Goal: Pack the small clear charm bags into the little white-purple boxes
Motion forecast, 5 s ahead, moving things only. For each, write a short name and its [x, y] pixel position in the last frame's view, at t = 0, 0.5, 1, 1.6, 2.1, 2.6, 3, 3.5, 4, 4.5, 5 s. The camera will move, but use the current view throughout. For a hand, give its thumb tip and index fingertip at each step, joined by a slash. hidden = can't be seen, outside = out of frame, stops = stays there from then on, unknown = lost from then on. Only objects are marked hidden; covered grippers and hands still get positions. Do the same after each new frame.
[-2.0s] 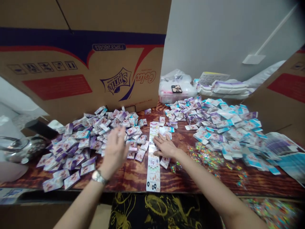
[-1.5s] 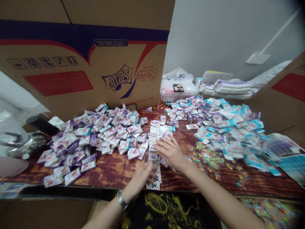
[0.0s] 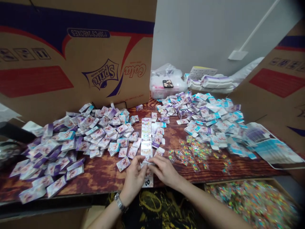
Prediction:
small white-purple box: [160, 153] [159, 148] [161, 151] [148, 159] [149, 162] [149, 162] [149, 163] [150, 162] [149, 161] [148, 161] [101, 148]
colorful sticker strip: [146, 163] [170, 151] [168, 166] [159, 153] [154, 159] hidden hidden hidden hidden hidden hidden
small clear charm bag: hidden hidden [166, 158] [160, 149] [154, 160] [153, 159] [152, 161] hidden hidden hidden hidden
left hand: [147, 165]/[145, 160] [166, 158]/[162, 146] [156, 158]/[157, 144] [145, 167]/[147, 153] [143, 172]/[151, 157] [147, 170]/[150, 154] [147, 170]/[150, 154] [147, 169]/[152, 159] [146, 167]/[148, 153] [146, 166]/[147, 151] [117, 151]/[112, 139]
right hand: [151, 164]/[148, 164] [173, 151]/[172, 152] [170, 163]/[165, 162] [164, 155]/[160, 151] [159, 168]/[154, 169] [156, 158]/[154, 156] [155, 162]/[152, 157] [154, 162]/[152, 153] [153, 160]/[150, 157] [153, 168]/[147, 158] [146, 148]/[144, 137]

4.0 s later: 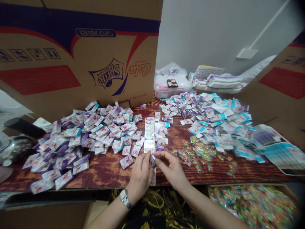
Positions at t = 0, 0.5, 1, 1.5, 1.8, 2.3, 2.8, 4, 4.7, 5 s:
small white-purple box: [152, 160] [151, 160] [106, 145] [103, 162] stops
small white-purple box: hidden hidden hidden [159, 144] [159, 144] [159, 144] [159, 144] [165, 141] [151, 162] [149, 162]
colorful sticker strip: hidden [150, 141] [149, 142] [146, 149] [150, 163] [145, 159] [151, 163] [174, 159] [160, 160] [159, 162]
small clear charm bag: hidden hidden hidden hidden hidden hidden hidden [176, 154] [163, 157] [162, 160]
left hand: [149, 166]/[151, 151] [149, 164]/[150, 150] [121, 148]/[117, 136] [142, 153]/[152, 156] [144, 155]/[150, 155] [150, 166]/[152, 155] [152, 166]/[155, 167] [164, 145]/[167, 139] [148, 166]/[145, 158] [146, 166]/[144, 158]
right hand: [157, 159]/[154, 155] [156, 167]/[150, 157] [150, 147]/[147, 135] [151, 159]/[145, 156] [158, 160]/[150, 156] [153, 168]/[146, 161] [153, 164]/[150, 159] [177, 160]/[177, 160] [169, 161]/[161, 160] [168, 168]/[159, 165]

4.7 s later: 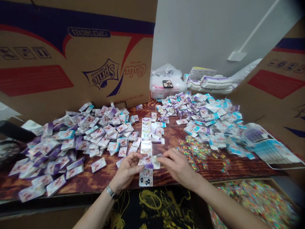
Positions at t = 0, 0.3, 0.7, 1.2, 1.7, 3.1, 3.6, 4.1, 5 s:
small clear charm bag: [159, 157] [158, 160] [158, 161] [160, 163] [158, 163] [155, 161] [153, 159] [153, 160] hidden
left hand: [144, 167]/[141, 159] [143, 167]/[141, 159] [143, 169]/[141, 161] [143, 169]/[141, 161] [142, 170]/[140, 161] [146, 170]/[152, 155] stops
right hand: [165, 161]/[158, 160] [164, 167]/[156, 165] [164, 167]/[158, 165] [168, 167]/[158, 162] [167, 170]/[158, 164] [158, 162]/[156, 158] [157, 162]/[155, 157] [155, 161]/[155, 156] [159, 163]/[154, 160]

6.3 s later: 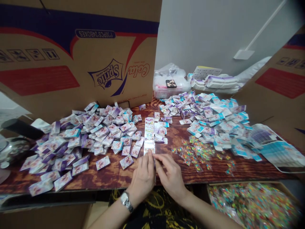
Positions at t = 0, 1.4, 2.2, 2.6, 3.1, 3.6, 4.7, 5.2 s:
small white-purple box: hidden hidden hidden hidden [162, 132] [162, 132] [165, 127] [151, 152]
colorful sticker strip: [150, 140] [149, 144] [154, 161] [147, 160] [148, 163] [151, 161] [176, 151] [174, 154]
left hand: [150, 167]/[151, 151] [157, 177]/[156, 164] unknown
right hand: [158, 162]/[153, 156] [150, 146]/[148, 142] [162, 153]/[155, 149] [156, 167]/[147, 162] [154, 164]/[149, 161] [155, 162]/[154, 165] [176, 148]/[175, 150] [173, 150]/[173, 150]

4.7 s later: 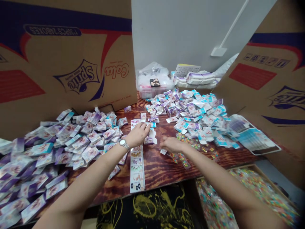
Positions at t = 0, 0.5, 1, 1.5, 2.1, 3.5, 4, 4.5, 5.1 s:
small white-purple box: [148, 129] [132, 159] [132, 168] [128, 173] [130, 171] [132, 170] [131, 168] [100, 153] hidden
colorful sticker strip: [163, 151] [162, 154] [146, 154] [137, 165] hidden hidden hidden hidden hidden
small clear charm bag: hidden [161, 148] [146, 152] [138, 163] [139, 163] hidden hidden hidden hidden
left hand: [146, 134]/[152, 127] [133, 161]/[133, 151] [137, 174]/[135, 159] [135, 177]/[135, 161] [132, 176]/[135, 161] [133, 173]/[138, 160] [133, 172]/[132, 156] [110, 159]/[107, 144] [143, 186]/[144, 171]
right hand: [163, 148]/[162, 150] [161, 151]/[161, 150] [151, 151]/[147, 151] [146, 169]/[140, 169] [140, 163]/[141, 158] [141, 164]/[137, 161] [140, 165]/[136, 163] [141, 157]/[136, 148] [136, 156]/[134, 144]

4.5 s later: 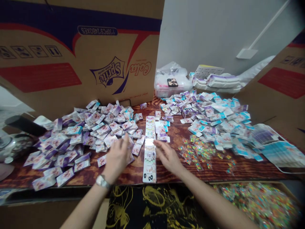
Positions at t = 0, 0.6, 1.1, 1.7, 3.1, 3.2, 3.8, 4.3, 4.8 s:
colorful sticker strip: [150, 142] [150, 143] [150, 143] [145, 161] [147, 157] [147, 158] [145, 163] [148, 167] [150, 170]
left hand: [130, 147]/[128, 133] [156, 178]/[157, 164] [156, 177]/[157, 164] [140, 152]/[147, 154] [148, 162]/[147, 151] [148, 163]/[148, 154] [151, 161]/[151, 154] [155, 166]/[156, 162] [157, 169]/[159, 166]
right hand: [157, 150]/[154, 141] [150, 150]/[149, 139] [150, 145]/[148, 138] [156, 173]/[148, 170] [151, 159]/[151, 161] [151, 160]/[152, 163] [162, 131]/[162, 132] [167, 127]/[168, 129] [163, 125]/[164, 124]

